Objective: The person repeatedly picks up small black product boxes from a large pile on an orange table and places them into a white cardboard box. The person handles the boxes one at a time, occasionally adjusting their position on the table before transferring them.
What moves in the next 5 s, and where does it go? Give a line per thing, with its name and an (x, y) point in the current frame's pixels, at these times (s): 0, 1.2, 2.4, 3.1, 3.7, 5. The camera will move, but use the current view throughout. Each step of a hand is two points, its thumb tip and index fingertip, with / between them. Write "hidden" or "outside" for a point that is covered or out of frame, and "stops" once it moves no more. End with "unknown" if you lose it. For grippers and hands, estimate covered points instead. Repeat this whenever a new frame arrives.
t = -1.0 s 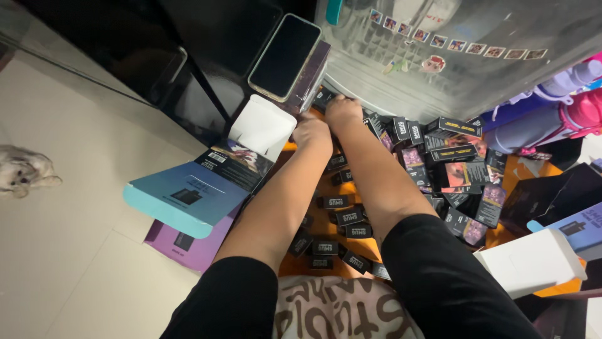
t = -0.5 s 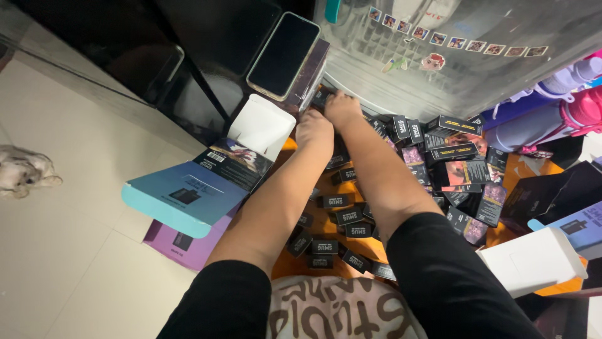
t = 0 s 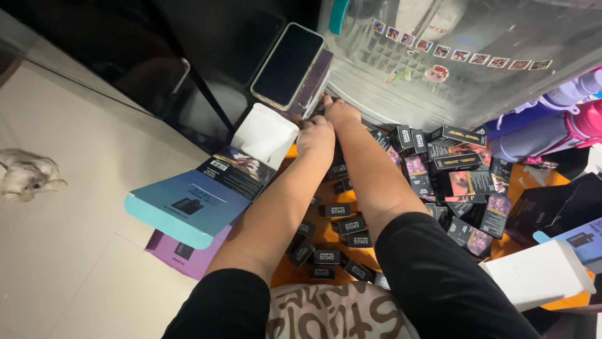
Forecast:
small black box with grey picture face: hidden (371, 161) (382, 268) (372, 266) (364, 264) (364, 264)
small black box with yellow lettering: hidden (407, 160) (442, 297) (426, 292) (414, 287) (414, 287)
small black box with purple picture: hidden hidden (419, 191) (419, 191) (419, 191) (391, 160)
left hand: (322, 142)/(320, 123) (355, 167)/(383, 145) (373, 287)/(401, 288) (373, 281)/(381, 280) (376, 243)/(383, 236) (385, 157)/(389, 152)
right hand: (327, 112)/(329, 96) (420, 156)/(407, 156) (437, 318)/(445, 291) (405, 309)/(415, 287) (426, 244)/(427, 225) (406, 172)/(395, 163)

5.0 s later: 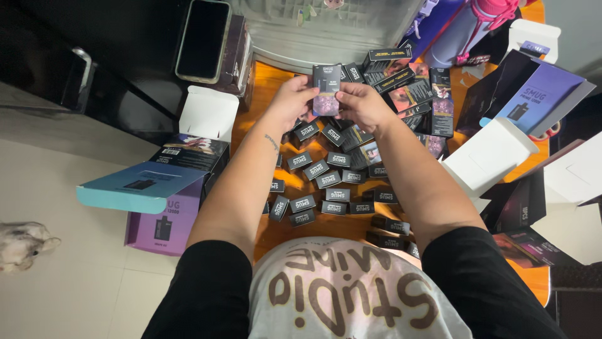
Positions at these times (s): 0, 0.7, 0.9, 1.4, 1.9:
small black box with purple picture: (326, 90) (274, 71) (273, 81) (270, 94) (261, 91)
small black box with red picture: hidden (306, 83) (305, 83) (315, 83) (318, 82)
left hand: (317, 88)/(321, 83) (270, 85)/(272, 56) (270, 96)/(268, 69) (265, 101)/(262, 83) (308, 83)/(308, 67)
right hand: (338, 93)/(327, 90) (292, 114)/(288, 86) (301, 118)/(289, 87) (331, 94)/(319, 63) (339, 90)/(314, 52)

